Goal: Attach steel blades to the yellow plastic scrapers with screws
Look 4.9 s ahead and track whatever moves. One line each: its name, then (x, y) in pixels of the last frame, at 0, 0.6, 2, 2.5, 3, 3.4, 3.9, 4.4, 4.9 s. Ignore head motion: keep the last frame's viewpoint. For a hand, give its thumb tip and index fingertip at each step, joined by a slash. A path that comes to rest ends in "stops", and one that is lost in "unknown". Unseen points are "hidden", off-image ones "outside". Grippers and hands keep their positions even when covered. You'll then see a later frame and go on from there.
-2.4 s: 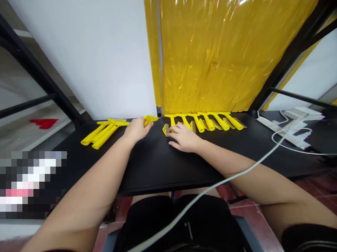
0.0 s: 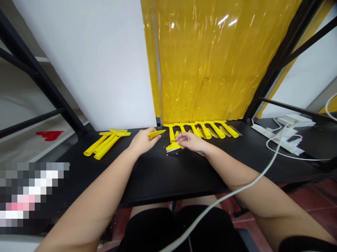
yellow plastic scraper handle: (150, 136) (156, 142) (160, 145) (163, 149) (163, 148) (163, 148) (163, 147) (164, 145) (145, 136)
small yellow clamp plate: (173, 147) (166, 142) hidden hidden hidden hidden hidden hidden (149, 143)
steel scraper blade: (175, 150) hidden (186, 136) (187, 135) (185, 136) (183, 140) stops
left hand: (160, 136)/(157, 137) (167, 147)/(169, 141) (162, 147)/(168, 144) (169, 152)/(175, 149) (169, 152)/(176, 149) (169, 151)/(176, 148) (169, 149)/(176, 147) (168, 147)/(175, 141) (148, 138)/(150, 132)
right hand: (179, 146)/(176, 142) (176, 144)/(177, 139) (183, 134)/(185, 132) (184, 134)/(186, 132) (183, 134)/(185, 133) (180, 142)/(180, 137) stops

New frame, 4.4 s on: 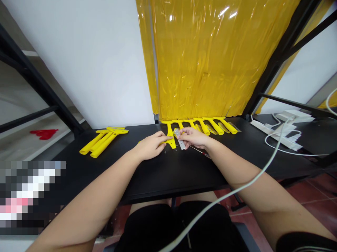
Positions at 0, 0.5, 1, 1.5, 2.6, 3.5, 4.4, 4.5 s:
yellow plastic scraper handle: (162, 143) (143, 133) (144, 136) (144, 136) (158, 144) (157, 143) (162, 146) (162, 146)
left hand: (165, 144)/(173, 139) (146, 136)/(148, 129) (148, 138)/(150, 132) (152, 135)/(155, 134) (165, 145)/(170, 142) (163, 145)/(165, 142) (168, 147)/(175, 143) (167, 147)/(177, 145)
right hand: (175, 138)/(178, 137) (176, 138)/(179, 136) (177, 138)/(179, 136) (176, 139)/(178, 137) (181, 130)/(178, 132) (179, 140)/(177, 135) (171, 138)/(177, 136) (171, 137)/(177, 136)

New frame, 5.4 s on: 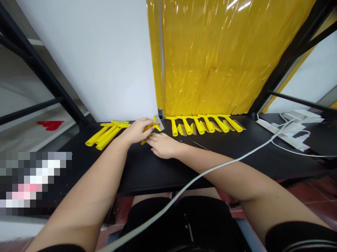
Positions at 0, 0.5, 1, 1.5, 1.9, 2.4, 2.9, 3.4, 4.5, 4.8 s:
yellow plastic scraper handle: (148, 127) (152, 130) (160, 135) (162, 136) (162, 137) (162, 138) (163, 136) (161, 134) (160, 137) (160, 134)
small yellow clamp plate: (144, 141) (153, 166) (176, 132) (182, 128) (174, 135) (174, 136) (174, 133) (171, 131) (176, 136) (171, 130)
steel scraper blade: (160, 122) (163, 126) (172, 133) (175, 135) (177, 138) (178, 136) (178, 133) (175, 131) (179, 136) (174, 130)
left hand: (154, 128)/(159, 124) (158, 131)/(164, 128) (166, 137)/(171, 137) (167, 139)/(173, 134) (168, 140)/(172, 132) (169, 139)/(172, 137) (169, 137)/(175, 135) (166, 136)/(170, 133) (169, 139)/(175, 138) (165, 135)/(170, 133)
right hand: (151, 148)/(145, 142) (157, 162)/(150, 163) (179, 135)/(172, 123) (180, 131)/(186, 126) (175, 133)/(177, 130) (174, 132)/(181, 130) (174, 131)/(177, 130) (183, 140)/(180, 140) (174, 129)/(182, 125) (177, 127)/(181, 126)

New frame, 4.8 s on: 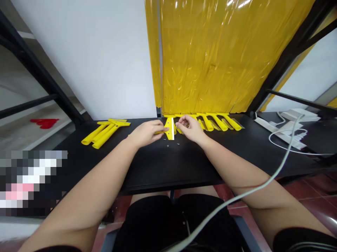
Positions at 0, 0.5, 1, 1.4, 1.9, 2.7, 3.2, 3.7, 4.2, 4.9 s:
yellow plastic scraper handle: (158, 132) (154, 128) (159, 132) (159, 133) (160, 131) (148, 133) (147, 133) (150, 136) (154, 139) (153, 138)
small yellow clamp plate: (170, 129) (164, 125) (170, 128) (172, 129) (172, 127) (158, 114) (158, 116) (163, 120) stops
steel scraper blade: (173, 129) (167, 124) (173, 126) (175, 126) (174, 125) (160, 111) (160, 113) (165, 117) stops
tiny silver screw: (168, 146) (167, 145) (171, 131) hidden hidden hidden hidden hidden hidden hidden
left hand: (163, 134)/(169, 131) (158, 130)/(163, 127) (163, 134)/(169, 131) (166, 134)/(171, 132) (166, 132)/(173, 130) (158, 120)/(152, 116) (156, 121)/(152, 117) (161, 125)/(156, 120) (166, 127)/(162, 122) (163, 126)/(157, 121)
right hand: (175, 125)/(179, 124) (171, 147)/(169, 149) (171, 134)/(171, 134) (169, 135)/(176, 128) (172, 127)/(177, 126) (163, 144)/(159, 142) (166, 145)/(163, 149) (174, 129)/(176, 127) (174, 127)/(177, 125) (193, 142)/(195, 136)

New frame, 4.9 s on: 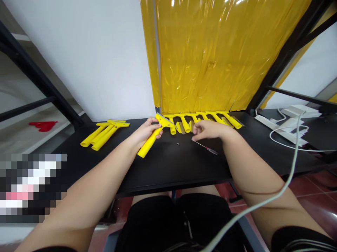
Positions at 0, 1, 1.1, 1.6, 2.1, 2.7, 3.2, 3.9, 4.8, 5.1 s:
small yellow clamp plate: (164, 121) (161, 119) (162, 119) (162, 119) (163, 120) (163, 119) (161, 116) stops
steel scraper blade: (166, 118) (163, 115) (164, 116) (164, 116) (165, 117) (164, 115) (163, 113) stops
small red-handled screwdriver: (206, 147) (181, 127) (181, 126) (181, 126) (181, 126) (184, 121) (182, 121) (183, 120) (183, 123) (183, 123)
right hand: (193, 141)/(195, 135) (181, 128)/(182, 129) (181, 128)/(182, 129) (182, 128)/(182, 129) (181, 128)/(181, 129) (184, 121)/(182, 121) (181, 120)/(183, 123) (182, 120)/(184, 123) (179, 123)/(182, 123) (178, 121)/(183, 128)

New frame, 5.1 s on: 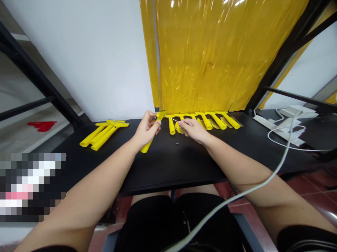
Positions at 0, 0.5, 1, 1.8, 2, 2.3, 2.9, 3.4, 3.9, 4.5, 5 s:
yellow plastic scraper handle: (151, 134) (147, 131) (150, 136) (158, 145) (159, 145) (158, 145) (153, 138) stops
small yellow clamp plate: (160, 115) (154, 110) (160, 119) (173, 128) (173, 128) (172, 126) (162, 121) stops
steel scraper blade: (161, 111) (155, 105) (162, 116) hidden hidden hidden (163, 117) stops
small red-handled screwdriver: (182, 123) (183, 134) (178, 142) (183, 125) (183, 124) (181, 122) (177, 125) (178, 125) stops
tiny silver screw: (177, 143) (177, 143) (176, 143) (173, 127) (173, 127) (173, 128) hidden hidden hidden hidden hidden
left hand: (163, 124)/(155, 119) (157, 119)/(149, 114) (159, 123)/(155, 121) (175, 132)/(168, 129) (176, 133)/(168, 129) (175, 132)/(168, 127) (163, 124)/(156, 121) stops
right hand: (177, 121)/(183, 128) (180, 140)/(179, 140) (179, 143)/(177, 145) (175, 127)/(174, 128) (174, 127)/(175, 126) (174, 126)/(180, 122) (178, 127)/(179, 125) (178, 128)/(180, 126) (177, 123)/(180, 125) stops

